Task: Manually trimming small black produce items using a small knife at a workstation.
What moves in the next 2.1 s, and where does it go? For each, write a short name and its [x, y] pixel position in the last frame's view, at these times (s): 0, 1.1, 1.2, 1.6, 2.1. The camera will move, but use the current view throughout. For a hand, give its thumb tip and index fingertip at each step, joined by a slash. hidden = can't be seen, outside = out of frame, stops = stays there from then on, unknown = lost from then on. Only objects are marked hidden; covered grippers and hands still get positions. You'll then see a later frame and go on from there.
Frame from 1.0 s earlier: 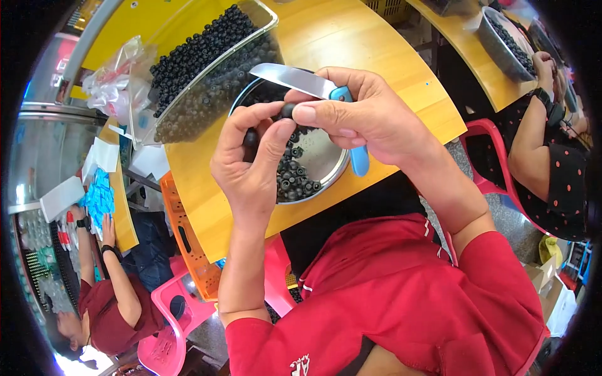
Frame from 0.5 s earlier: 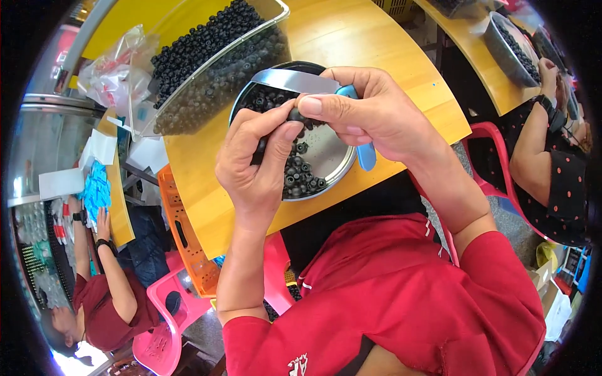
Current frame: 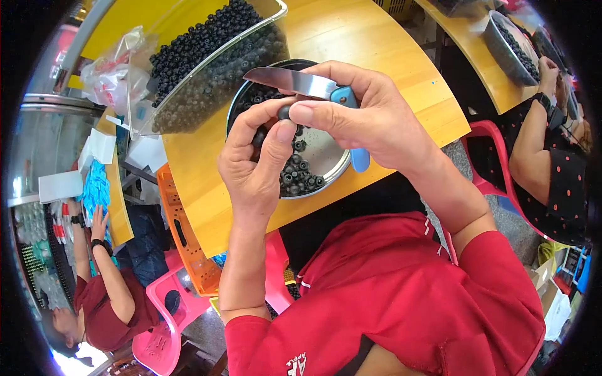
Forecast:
small knife with blue handle: [329, 90] [322, 100] [321, 100] [327, 88] [351, 82]
small round black item: [285, 113] [278, 119] [277, 118] [281, 107] [293, 94]
small handful of black items: [258, 140] [248, 141] [249, 141] [253, 132] [270, 115]
left hand: [291, 125]/[285, 106] [273, 128]/[266, 113] [272, 125]/[265, 110] [276, 113]/[273, 96] [291, 99]/[290, 79]
right hand: [299, 107]/[289, 88] [301, 103]/[279, 98] [300, 104]/[282, 100] [307, 89]/[287, 92] [335, 78]/[304, 66]

